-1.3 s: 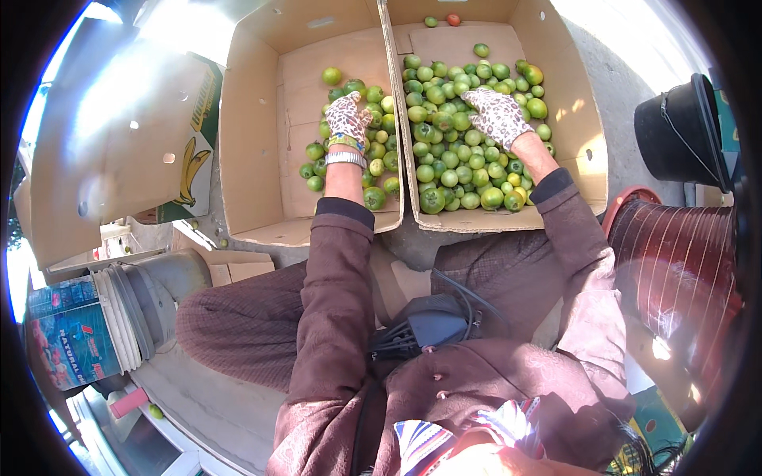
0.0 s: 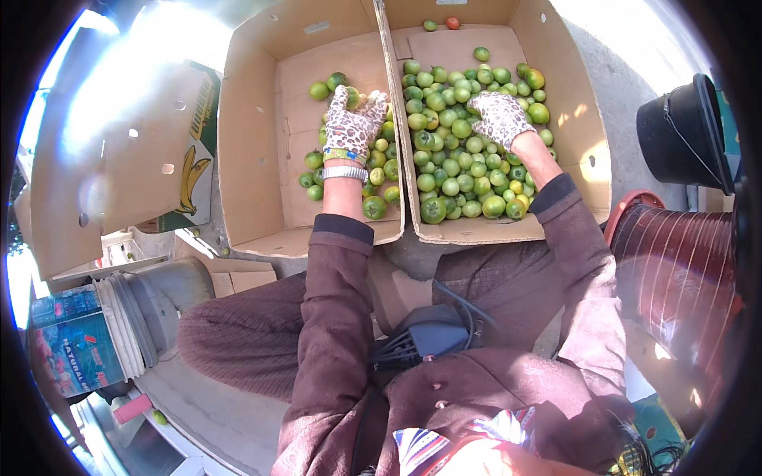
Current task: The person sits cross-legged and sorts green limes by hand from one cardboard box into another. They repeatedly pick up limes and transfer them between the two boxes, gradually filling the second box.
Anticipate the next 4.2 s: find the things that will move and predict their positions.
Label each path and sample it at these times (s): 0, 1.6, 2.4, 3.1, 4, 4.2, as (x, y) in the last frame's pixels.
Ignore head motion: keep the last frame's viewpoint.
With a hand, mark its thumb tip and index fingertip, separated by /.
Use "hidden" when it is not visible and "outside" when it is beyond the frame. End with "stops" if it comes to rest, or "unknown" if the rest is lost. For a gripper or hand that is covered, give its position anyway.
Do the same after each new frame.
green lime: hidden hidden hidden hidden (448, 80) (396, 63)
left hand: (343, 90)/(365, 90) (351, 74)/(364, 63) (437, 76)/(420, 48) (322, 85)/(339, 71) (460, 92)/(450, 52) (408, 64)/(396, 46)
right hand: (477, 121)/(473, 104) (490, 108)/(486, 90) (439, 91)/(438, 55) (485, 120)/(481, 106) (446, 98)/(449, 66) (450, 87)/(449, 59)

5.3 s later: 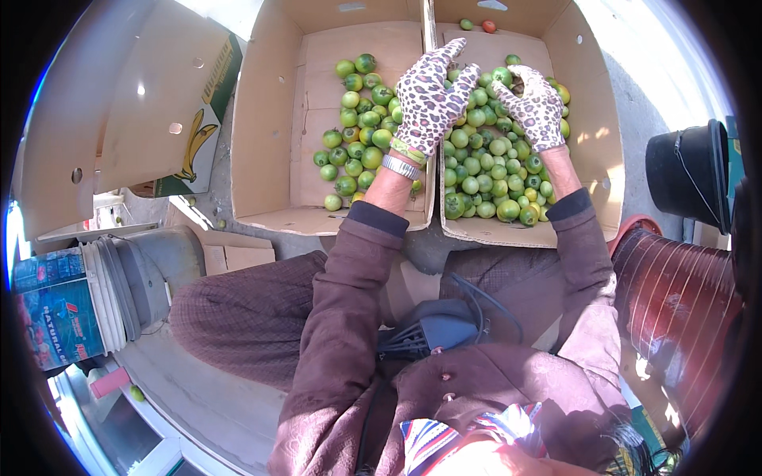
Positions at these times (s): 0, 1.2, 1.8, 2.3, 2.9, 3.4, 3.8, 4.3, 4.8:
pale green lime: hidden hidden hidden hidden (503, 73) (379, 76) hidden hidden hidden
left hand: (472, 72)/(458, 43) (433, 51)/(419, 34) (443, 54)/(437, 37) (389, 68)/(393, 60) (486, 80)/(472, 46) (391, 70)/(372, 63) (384, 60)/(381, 53) (415, 55)/(412, 47) (406, 58)/(402, 46)
right hand: (495, 91)/(509, 76) (478, 141)/(481, 136) (493, 85)/(491, 60) (507, 145)/(502, 137) (498, 90)/(504, 66) (516, 79)/(513, 62) (505, 106)/(503, 91) (474, 124)/(480, 105) (441, 71)/(435, 41)

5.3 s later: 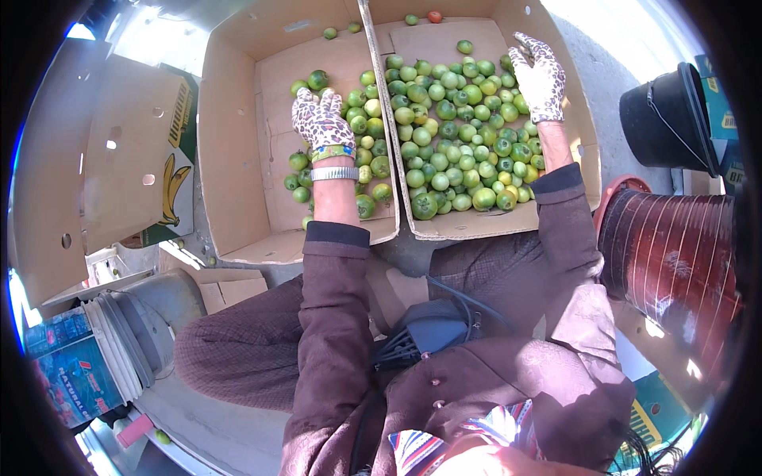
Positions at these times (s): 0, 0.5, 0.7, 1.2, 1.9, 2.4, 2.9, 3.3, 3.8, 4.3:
large yellow-green lime: hidden hidden hidden (455, 52) (346, 101) (367, 81) hidden hidden hidden (361, 80)
large green-orange lime: (521, 72) (521, 72) (521, 72) (521, 72) (521, 72) (521, 72) (475, 57) (414, 46) (348, 98) hidden
left hand: (319, 92)/(303, 89) (329, 69)/(328, 62) (338, 69)/(339, 61) (394, 53)/(386, 37) (368, 104)/(344, 99) (326, 77)/(334, 70) (333, 74)/(341, 65) (381, 55)/(388, 40) (368, 103)/(338, 90) (327, 90)/(335, 84)
right hand: (511, 54)/(515, 39) (522, 105)/(520, 98) (524, 105)/(521, 100) (453, 65)/(462, 33) (478, 87)/(474, 73) (529, 83)/(527, 62) (519, 81)/(518, 62) (417, 65)/(410, 25) (477, 78)/(472, 64) (526, 66)/(527, 55)

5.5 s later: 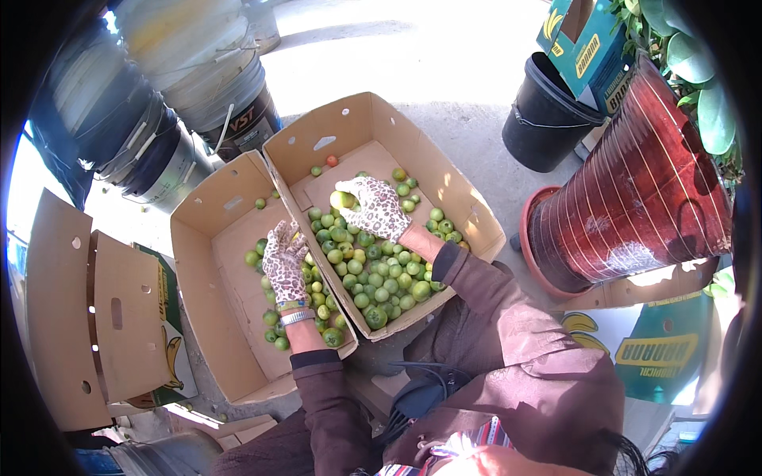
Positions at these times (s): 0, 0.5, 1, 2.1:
yellowish green lime: (343, 200) (280, 250) hidden hidden
left hand: (273, 234)/(287, 221) (295, 243)/(279, 230) (284, 260)/(278, 252) (289, 233)/(288, 214)
right hand: (346, 208)/(344, 186) (382, 210)/(370, 198) (422, 196)/(419, 188) (309, 234)/(300, 212)

